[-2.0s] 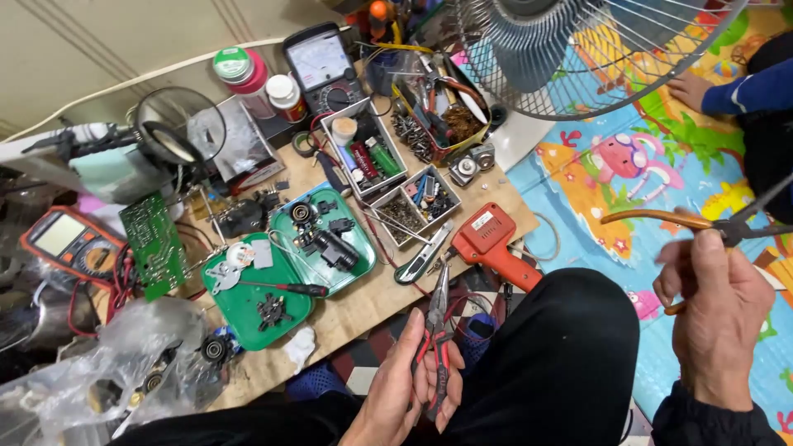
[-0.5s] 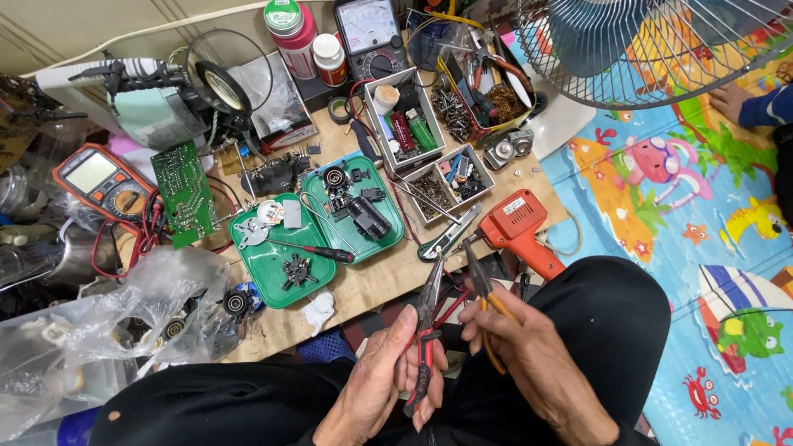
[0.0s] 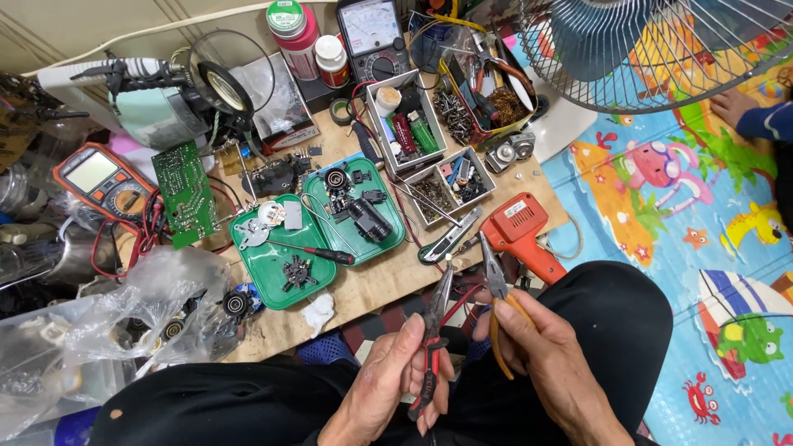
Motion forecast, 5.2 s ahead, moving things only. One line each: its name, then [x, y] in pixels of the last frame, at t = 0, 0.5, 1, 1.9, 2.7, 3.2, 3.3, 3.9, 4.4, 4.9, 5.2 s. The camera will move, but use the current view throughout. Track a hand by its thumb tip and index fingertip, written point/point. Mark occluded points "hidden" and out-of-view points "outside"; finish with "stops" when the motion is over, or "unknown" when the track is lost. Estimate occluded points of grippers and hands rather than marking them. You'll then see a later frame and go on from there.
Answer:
red and black needle-nose pliers: [432, 339] [431, 333] [427, 329] [424, 330] [416, 327] [416, 329] [416, 329] [416, 328] [414, 329] [405, 338] [386, 305]
orange-handled needle-nose pliers: [499, 297] [470, 313] [467, 313] [460, 313] [479, 289] [471, 294] [471, 295] [469, 296] [462, 292] [433, 288] [433, 278]
tiny metal contact piece: [450, 264] [450, 256] [445, 253] [439, 254] [429, 256] [430, 257] [431, 256] [429, 256] [433, 258] [433, 272] [425, 276]
left hand: [411, 314]/[447, 378] [406, 308]/[447, 370] [402, 303]/[449, 360] [398, 305]/[443, 366] [390, 307]/[434, 363] [391, 306]/[435, 362] [391, 308]/[435, 364] [389, 304]/[435, 364] [384, 305]/[436, 371] [383, 309]/[411, 385] [330, 324]/[365, 315]
right hand: [504, 303]/[481, 329] [474, 324]/[451, 318] [468, 320]/[444, 322] [461, 318]/[445, 331] [467, 296]/[449, 294] [465, 299]/[443, 286] [465, 299]/[441, 287] [464, 302]/[442, 289] [460, 303]/[438, 292] [428, 312]/[412, 296] [420, 293]/[408, 279]

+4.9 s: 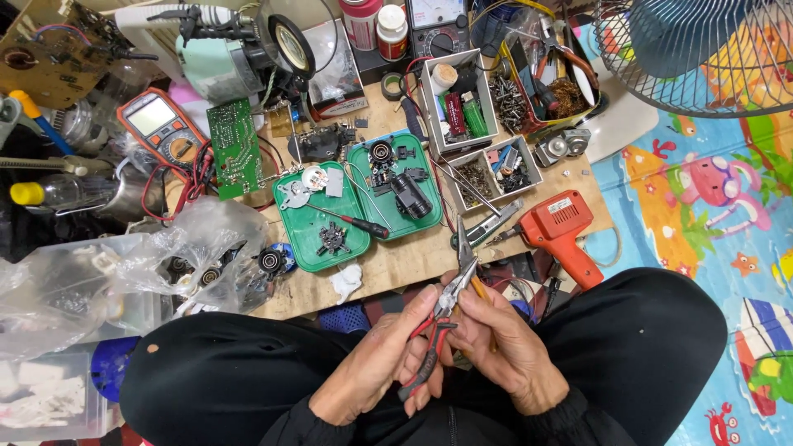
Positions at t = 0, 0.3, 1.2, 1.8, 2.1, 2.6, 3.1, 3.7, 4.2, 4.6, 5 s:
red and black needle-nose pliers: [440, 320] [422, 284] [371, 245] [395, 232] [402, 237] stops
orange-handled needle-nose pliers: [470, 275] [470, 265] [480, 301] [495, 332] [489, 342] [478, 350] stops
tiny metal contact piece: [477, 258] [467, 261] [440, 268] [434, 291] [432, 295] [428, 292] [427, 295] stops
left hand: [422, 287]/[440, 366] [366, 294]/[399, 291] [292, 193]/[322, 201] [321, 151]/[380, 175] [340, 143]/[400, 175] [342, 145]/[396, 175] [348, 151]/[400, 180] stops
right hand: [463, 298]/[446, 280] [456, 278]/[445, 262] [475, 308]/[448, 309] [490, 346]/[469, 334] [484, 353]/[463, 349] [474, 360]/[454, 357] [471, 364]/[449, 361] stops

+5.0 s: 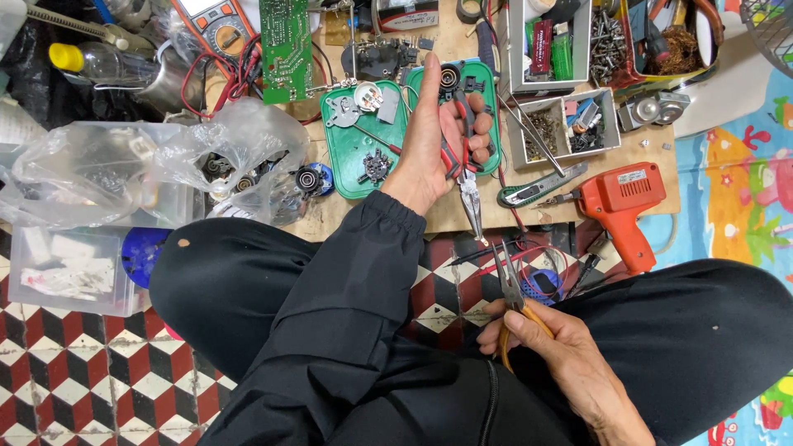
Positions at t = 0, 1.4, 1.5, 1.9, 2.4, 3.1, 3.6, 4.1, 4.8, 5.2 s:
red and black needle-nose pliers: [465, 171] [465, 174] [464, 170] [454, 159] [445, 183] [447, 190] stops
orange-handled needle-nose pliers: [517, 307] [516, 314] [519, 311] [568, 234] [556, 213] [552, 211] [543, 221] [543, 229] [533, 227] [533, 227]
tiny metal contact piece: [483, 242] [483, 242] [488, 238] [523, 204] [513, 225] [509, 229] [502, 245] [498, 247] stops
left hand: [421, 59]/[475, 107] [424, 61]/[479, 108] [419, 60]/[473, 107] [375, 82]/[415, 103] [362, 110]/[401, 127] [369, 114]/[410, 136] [383, 117]/[424, 137] [385, 115]/[426, 136] [390, 113]/[430, 137] [391, 115]/[429, 139]
right hand: [510, 316]/[484, 312] [510, 322]/[482, 322] [514, 320]/[485, 316] [546, 246]/[534, 226] [528, 227]/[524, 206] [517, 229]/[522, 206] [512, 244]/[517, 221] [516, 246]/[516, 226] [504, 249]/[507, 228] [502, 248]/[506, 226]

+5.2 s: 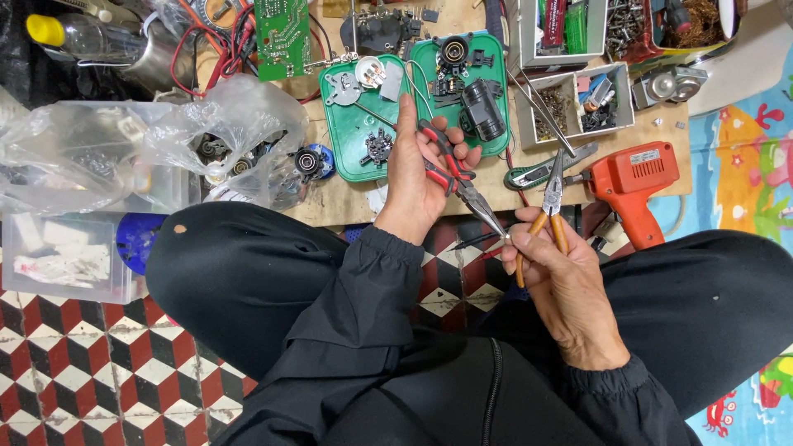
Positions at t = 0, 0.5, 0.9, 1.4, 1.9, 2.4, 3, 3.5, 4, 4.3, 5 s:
red and black needle-nose pliers: [456, 181] [459, 179] [461, 176] [462, 178] [473, 160] [485, 135] [478, 144] [484, 154] [497, 167] [503, 187] [507, 171]
orange-handled needle-nose pliers: [549, 214] [559, 207] [571, 203] [570, 206] [585, 196] [620, 169] [587, 169] [567, 163] [585, 164] [594, 167] [609, 157]
tiny metal contact piece: [507, 238] [516, 228] [525, 222] [524, 223] [534, 212] [563, 179] hidden hidden hidden hidden hidden
left hand: [399, 94]/[438, 121] [399, 94]/[432, 125] [400, 95]/[428, 127] [404, 94]/[432, 123] [415, 68]/[446, 101] [418, 36]/[445, 79] [394, 77]/[420, 94] [388, 110]/[416, 121] [423, 138]/[439, 131] [487, 235]/[485, 140] [485, 181]/[484, 162]
right hand: [516, 236]/[520, 214] [524, 231]/[527, 207] [533, 224]/[537, 199] [532, 226]/[535, 199] [545, 217]/[547, 190] [574, 188]/[579, 159] [547, 191]/[551, 156] [533, 164]/[543, 154] [560, 170]/[548, 156] [557, 186]/[552, 165] [576, 179]/[563, 148]

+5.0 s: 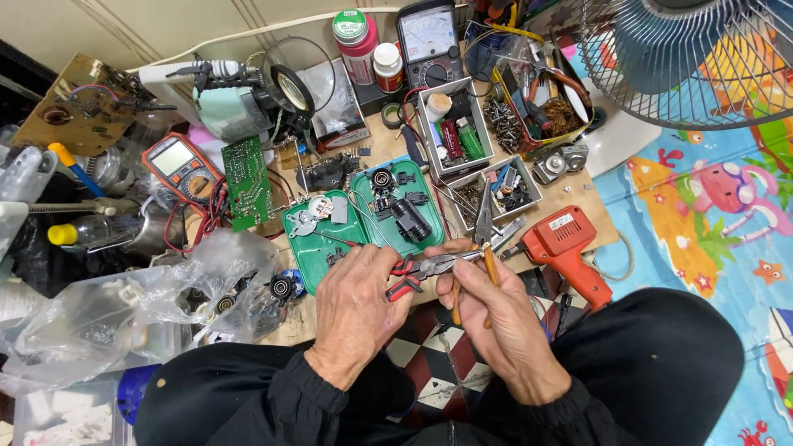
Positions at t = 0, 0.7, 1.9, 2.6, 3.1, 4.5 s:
red and black needle-nose pliers: [413, 271] [415, 289] [420, 289] [423, 306] [425, 322] [433, 332]
orange-handled needle-nose pliers: [481, 247] [507, 300] [512, 303] [521, 322] [527, 332] [527, 346]
tiny metal contact piece: hidden [489, 265] [487, 263] [505, 303] [515, 326] [524, 350]
left hand: [399, 282]/[392, 270] [409, 292]/[406, 282] [413, 299]/[409, 287] [414, 309]/[404, 299] [415, 311]/[404, 308] [429, 326]/[414, 318]
right hand: [461, 268]/[449, 246] [492, 309]/[487, 288] [493, 313]/[493, 276] [497, 318]/[500, 303] [495, 321]/[499, 303] [492, 308]/[493, 326]

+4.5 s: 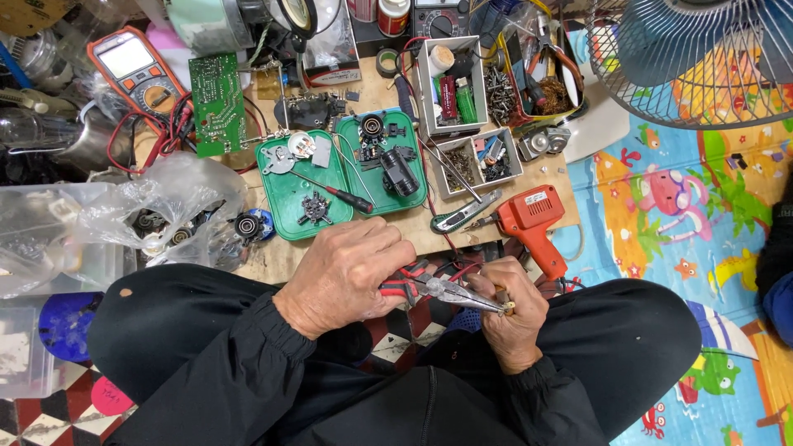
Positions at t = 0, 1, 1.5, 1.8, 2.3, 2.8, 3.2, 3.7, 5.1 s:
red and black needle-nose pliers: [419, 282] [399, 267] [351, 258] [341, 261] [312, 256] [309, 258] [368, 273] [402, 277] [391, 230]
orange-handled needle-nose pliers: [507, 305] [496, 272] [460, 228] [439, 224] [405, 211] [400, 207] [440, 218] [466, 224] [471, 226]
tiny metal contact piece: [508, 307] [487, 266] hidden hidden hidden hidden hidden hidden [433, 233]
left hand: [413, 276]/[401, 265] [390, 264]/[383, 250] [343, 265]/[334, 254] [337, 270]/[326, 275] [310, 268]/[305, 235] [308, 270]/[291, 222] [369, 281]/[381, 270] [403, 294]/[403, 283] [423, 234]/[431, 227]
right hand: [477, 265]/[475, 283] [476, 272]/[465, 258] [434, 233]/[420, 237] [417, 229]/[402, 223] [382, 220]/[373, 214] [377, 213]/[367, 208] [417, 233]/[412, 224] [444, 238]/[440, 232] [440, 230]/[444, 225]

